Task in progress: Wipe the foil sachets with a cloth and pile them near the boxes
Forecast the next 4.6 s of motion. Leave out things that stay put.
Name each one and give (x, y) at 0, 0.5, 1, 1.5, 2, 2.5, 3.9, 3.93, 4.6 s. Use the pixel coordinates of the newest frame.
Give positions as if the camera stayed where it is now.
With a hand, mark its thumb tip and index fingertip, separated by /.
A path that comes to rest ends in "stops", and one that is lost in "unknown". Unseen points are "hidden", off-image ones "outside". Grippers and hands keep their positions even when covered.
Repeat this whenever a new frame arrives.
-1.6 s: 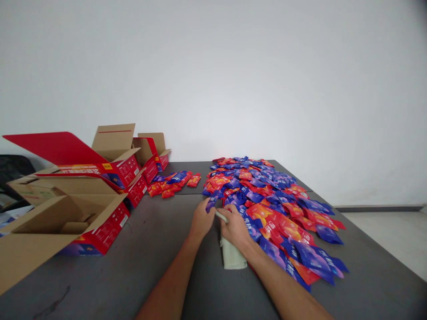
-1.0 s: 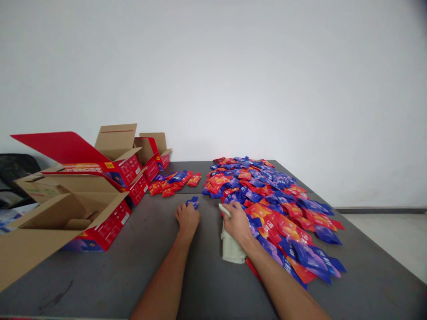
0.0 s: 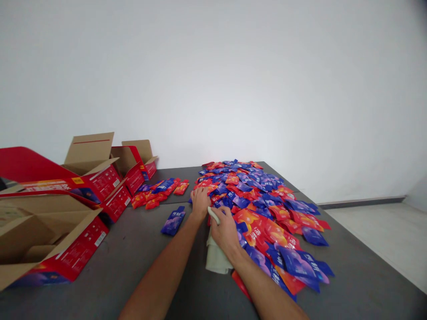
red foil sachet: (204, 193) (202, 204) (198, 215) (194, 215) (199, 221) (197, 226) (196, 224) (195, 224) (194, 217)
left hand: (206, 197)/(209, 189) (203, 206)/(204, 205) (204, 230)/(204, 203) (202, 232)/(203, 202) (203, 238)/(207, 204) (204, 234)/(206, 209) (201, 231)/(202, 206) (201, 230)/(201, 206) (198, 218)/(192, 210)
right hand: (215, 216)/(209, 210) (213, 215)/(208, 207) (205, 221)/(202, 216) (204, 223)/(198, 217) (207, 221)/(202, 216) (207, 219)/(202, 214) (210, 219)/(205, 213) (209, 220)/(203, 214) (209, 214)/(207, 209)

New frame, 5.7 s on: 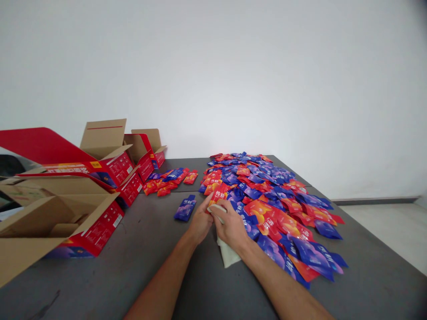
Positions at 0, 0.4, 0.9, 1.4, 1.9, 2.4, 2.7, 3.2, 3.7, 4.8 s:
pale cloth: (228, 252) (233, 238) (230, 248) (229, 247) (230, 246) (231, 246) (232, 246) (230, 246) (231, 244) (231, 241)
red foil sachet: (218, 196) (221, 204) (213, 200) (197, 200) (188, 201) (187, 206) stops
red foil sachet: (211, 188) (211, 188) (211, 188) (211, 188) (211, 188) (215, 189) (214, 194) (216, 199) (213, 201) (214, 210)
left hand: (217, 220)/(215, 191) (219, 220)/(222, 195) (211, 204)/(216, 194) (201, 207)/(203, 199) (197, 207)/(196, 201) (212, 192)/(209, 187) (214, 198)/(211, 193) (215, 212)/(213, 198) (217, 212)/(213, 190) (215, 219)/(224, 198)
right hand: (216, 213)/(209, 209) (231, 201)/(226, 194) (220, 210)/(214, 204) (219, 208)/(215, 204) (219, 208)/(216, 204) (222, 207)/(217, 203) (222, 206)/(218, 203) (219, 207)/(215, 204) (223, 207)/(218, 201) (227, 203)/(222, 197)

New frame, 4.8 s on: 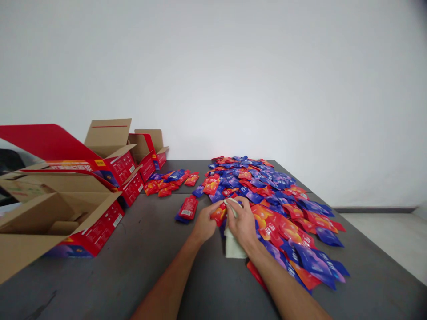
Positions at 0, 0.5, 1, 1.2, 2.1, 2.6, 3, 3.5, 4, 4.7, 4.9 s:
pale cloth: (234, 245) (236, 241) (231, 247) (231, 251) (230, 251) (236, 244) (233, 257) (233, 258) (234, 252) stops
red foil sachet: (220, 212) (221, 210) (220, 205) (219, 205) (222, 200) (227, 216) (221, 204) (212, 211) (203, 208) (191, 218) (191, 218)
left hand: (217, 222)/(227, 201) (216, 220)/(224, 201) (218, 217)/(215, 194) (216, 212)/(212, 194) (221, 216)/(224, 198) (225, 224)/(235, 202) (217, 217)/(218, 198) (209, 211)/(209, 200) (209, 218)/(213, 210) (216, 212)/(217, 200) (215, 204)/(215, 202)
right hand: (230, 207)/(225, 200) (234, 204)/(230, 197) (227, 208)/(222, 202) (223, 211)/(218, 205) (222, 212)/(216, 206) (233, 204)/(229, 197) (221, 214)/(215, 208) (219, 216)/(215, 212) (224, 211)/(221, 208) stops

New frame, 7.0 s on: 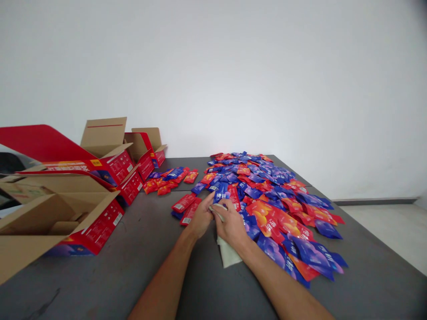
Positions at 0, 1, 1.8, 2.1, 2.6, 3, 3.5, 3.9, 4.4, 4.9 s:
pale cloth: (228, 252) (227, 242) (227, 243) (228, 249) (233, 239) (231, 249) (234, 244) (235, 246) (230, 251) (230, 248)
blue foil sachet: (221, 196) (211, 202) (213, 205) (209, 201) (221, 210) (210, 207) (201, 205) (188, 212) stops
red foil sachet: (233, 193) (233, 193) (233, 193) (233, 193) (233, 193) (233, 193) (226, 194) (221, 200) (209, 203) (209, 204)
left hand: (217, 217)/(220, 190) (212, 206)/(208, 189) (217, 203)/(216, 191) (210, 206)/(211, 187) (220, 204)/(229, 197) unknown
right hand: (217, 212)/(210, 207) (223, 203)/(220, 198) (221, 206)/(216, 201) (217, 210)/(212, 203) (230, 200)/(225, 194) (220, 209)/(214, 204) (229, 206)/(229, 196) (228, 207)/(227, 201) (218, 212)/(214, 205) (219, 209)/(217, 202)

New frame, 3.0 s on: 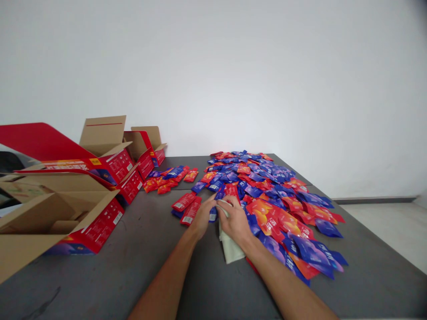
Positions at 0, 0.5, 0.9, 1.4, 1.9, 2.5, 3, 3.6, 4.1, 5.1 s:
blue foil sachet: (210, 206) (201, 204) (188, 211) stops
red foil sachet: (231, 190) (226, 193) (222, 199) (210, 202) (210, 203) (219, 201) (221, 202) (218, 200) (212, 197) (219, 200)
right hand: (220, 208)/(214, 203) (229, 204)/(229, 195) (229, 206)/(228, 200) (219, 211)/(215, 204) (220, 208)/(217, 201) (223, 205)/(219, 200) (226, 202)/(221, 197) (223, 204)/(219, 199) (225, 202)/(222, 198) (228, 202)/(223, 196)

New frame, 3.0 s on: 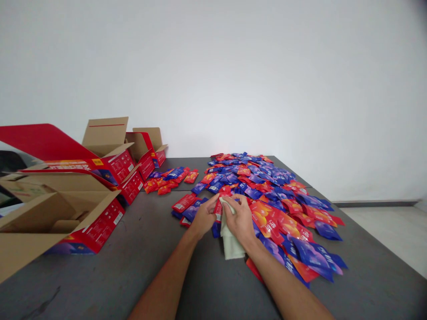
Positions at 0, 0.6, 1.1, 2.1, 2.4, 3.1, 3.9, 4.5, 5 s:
pale cloth: (232, 243) (231, 246) (230, 243) (232, 241) (231, 248) (232, 247) (222, 249) (193, 242) (179, 237)
red foil sachet: (183, 204) (183, 204) (183, 204) (183, 204) (183, 204) (183, 204) (178, 205) (154, 206) (140, 203)
blue foil sachet: (191, 212) (191, 212) (191, 212) (191, 212) (191, 212) (191, 212) (191, 207) (170, 201) (158, 198)
red foil sachet: (221, 203) (218, 201) (213, 199) (219, 201) (221, 198) (216, 202) (203, 207) (178, 207) (164, 202)
left hand: (218, 218)/(223, 192) (215, 215)/(218, 190) (212, 205)/(208, 188) (217, 212)/(218, 190) (218, 213)/(220, 191) (216, 204)/(221, 196) (204, 214)/(201, 202) (178, 213)/(176, 202) (163, 211)/(161, 199)
right hand: (226, 203)/(221, 198) (223, 205)/(219, 200) (225, 203)/(222, 199) (228, 203)/(223, 197) (222, 207)/(217, 202) (223, 206)/(218, 203) (210, 211)/(207, 208) (180, 215)/(177, 213) (168, 211)/(166, 207)

